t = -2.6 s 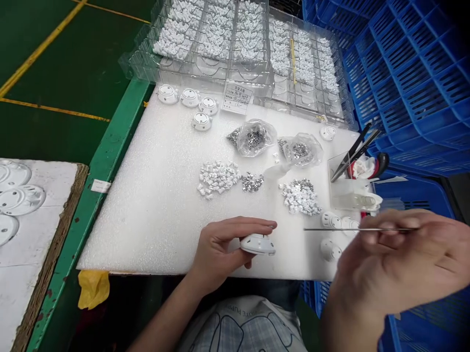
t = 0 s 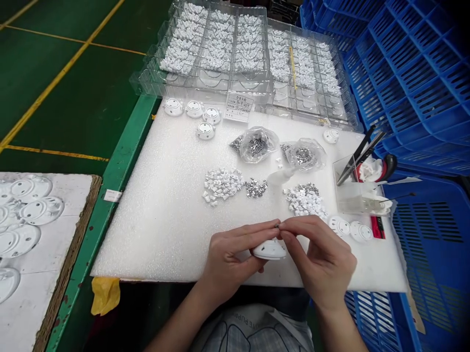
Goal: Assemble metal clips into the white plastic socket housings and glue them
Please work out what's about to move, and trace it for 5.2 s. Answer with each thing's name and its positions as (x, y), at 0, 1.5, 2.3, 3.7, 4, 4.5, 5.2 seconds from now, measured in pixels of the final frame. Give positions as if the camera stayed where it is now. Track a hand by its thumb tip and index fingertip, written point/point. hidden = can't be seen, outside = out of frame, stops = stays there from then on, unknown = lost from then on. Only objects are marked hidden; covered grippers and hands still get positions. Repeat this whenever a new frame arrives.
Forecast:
round white socket housing: (269, 250) (265, 240) (269, 248) (266, 249) (265, 250) (265, 248) (264, 242)
left hand: (265, 254)/(284, 233) (263, 238)/(272, 240) (267, 241)/(277, 243) (265, 241)/(275, 245) (264, 241)/(273, 245) (264, 240)/(273, 246) (263, 239)/(267, 239)
right hand: (281, 231)/(277, 233) (282, 245)/(280, 248) (281, 247)/(278, 252) (278, 246)/(277, 254) (276, 245)/(277, 254) (276, 244)/(275, 253) (278, 243)/(278, 240)

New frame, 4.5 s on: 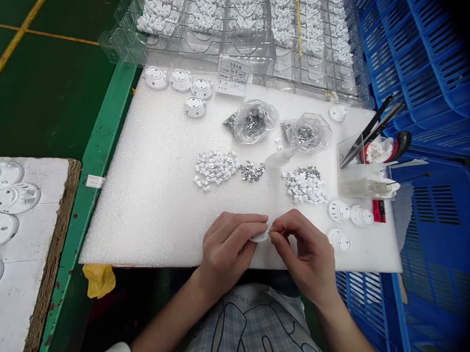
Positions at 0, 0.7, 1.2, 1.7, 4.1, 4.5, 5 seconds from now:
round white socket housing: (259, 235) (258, 229) (268, 234) (269, 232) (196, 255) (190, 255) (203, 251)
left hand: (259, 226)/(267, 232) (257, 225)/(261, 225) (269, 235)/(271, 229) (269, 234)/(270, 227) (198, 245)/(193, 251) (195, 244)/(185, 253) (209, 239)/(195, 249)
right hand: (271, 230)/(270, 239) (273, 229)/(273, 226) stops

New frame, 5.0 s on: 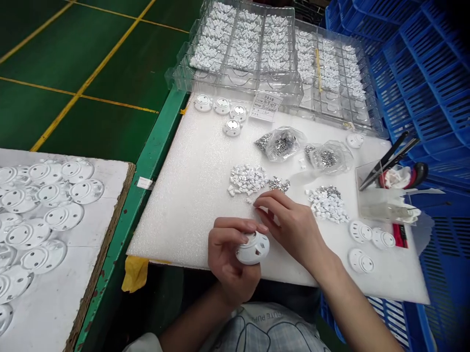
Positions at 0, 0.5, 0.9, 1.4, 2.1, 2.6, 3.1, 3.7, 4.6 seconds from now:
round white socket housing: (253, 248) (258, 243) (278, 236) (289, 237) (293, 238) (295, 237) (293, 237) (290, 230) (298, 236)
small white clip insert: hidden hidden (281, 213) (299, 219) (305, 233) (301, 232) (302, 234) (297, 225) (300, 229)
left hand: (256, 239)/(247, 245) (260, 237)/(256, 240) (280, 239)/(283, 232) (291, 239)/(293, 232) (296, 238)/(301, 234) (296, 235)/(302, 232) (296, 235)/(308, 229) (289, 227)/(299, 224) (305, 242)/(306, 226)
right hand: (262, 206)/(256, 206) (252, 201)/(247, 203) (289, 214)/(283, 214) (298, 220)/(294, 216) (306, 236)/(303, 233) (304, 233)/(296, 228) (301, 233)/(305, 231) (300, 229)/(302, 228) (307, 229)/(308, 230)

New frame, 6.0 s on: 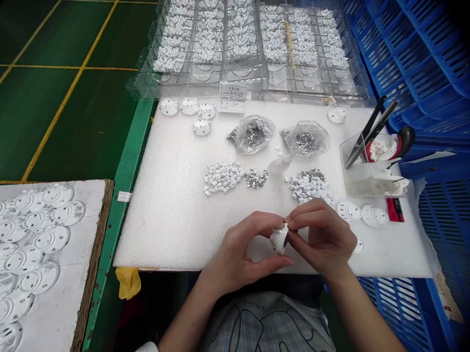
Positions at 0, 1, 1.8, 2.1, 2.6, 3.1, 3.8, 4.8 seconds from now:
round white socket housing: (280, 239) (257, 235) (262, 247) (275, 251) (273, 230) stops
translucent glue squeeze bottle: (278, 166) (278, 166) (338, 178) (346, 172) (347, 210) (336, 213) (336, 214) (350, 196)
left hand: (295, 265)/(289, 230) (269, 258)/(254, 224) (274, 270)/(261, 237) (285, 266)/(270, 235) (267, 220)/(267, 217) stops
right hand: (283, 226)/(286, 230) (306, 200)/(308, 199) (322, 179)/(326, 174) (362, 175)/(329, 179) (346, 201)/(339, 224) (329, 199)/(332, 228) (329, 197)/(334, 229) (383, 188)/(338, 211)

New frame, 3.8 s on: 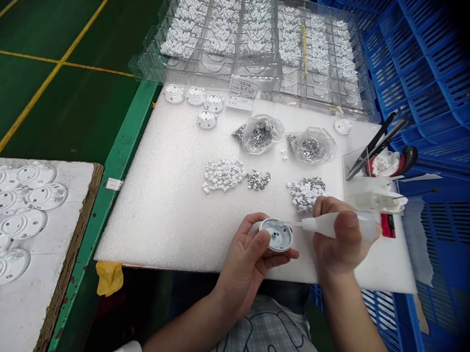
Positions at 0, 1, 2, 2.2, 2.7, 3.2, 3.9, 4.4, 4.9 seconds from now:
round white socket housing: (275, 237) (274, 236) (273, 241) (277, 242) (277, 242) (276, 241) (276, 241) (278, 238) (283, 244)
thin metal rod: hidden hidden hidden (416, 203) (381, 214) (338, 227) (350, 228) (376, 213) (398, 201)
translucent glue squeeze bottle: (342, 226) (358, 209) (281, 192) stops
left hand: (272, 225)/(268, 222) (272, 225)/(269, 221) (266, 235)/(269, 227) (270, 239)/(271, 228) (271, 237)/(271, 226) (271, 235)/(271, 227) (272, 234)/(271, 226) (275, 233)/(271, 224) (284, 238)/(277, 227)
right hand: (338, 209)/(336, 240) (399, 206)/(342, 223) (396, 204)/(442, 198) (400, 196)/(425, 190) unknown

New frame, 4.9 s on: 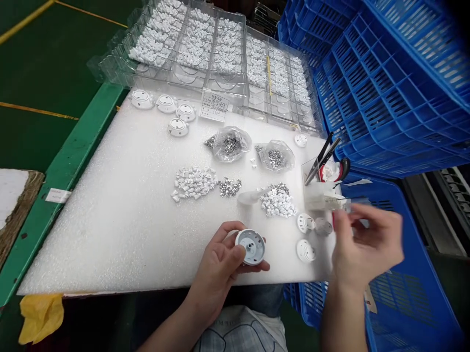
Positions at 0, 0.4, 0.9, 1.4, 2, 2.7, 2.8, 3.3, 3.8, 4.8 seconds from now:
round white socket housing: (250, 247) (237, 230) (235, 236) (237, 240) (238, 242) (239, 241) (238, 242) (238, 242) (236, 238) (243, 241)
small white and metal clip insert: hidden (266, 213) (257, 231) (245, 235) (247, 237) (248, 238) (245, 237) (244, 238) (245, 235) (249, 235)
left hand: (249, 240)/(246, 232) (238, 232)/(243, 220) (239, 237)/(244, 228) (238, 241)/(245, 233) (241, 243)/(245, 238) (241, 241)/(245, 238) (240, 242)/(245, 237) (240, 242)/(246, 237) (235, 238)/(251, 234) (249, 251)/(254, 234)
right hand: (332, 208)/(349, 206) (275, 218)/(265, 214) (255, 233)/(256, 230) (248, 240)/(241, 234) (247, 241)/(246, 235) (251, 238)/(249, 239) (250, 238)/(247, 238) (247, 237)/(247, 239) (243, 246)/(248, 240) (252, 240)/(254, 235)

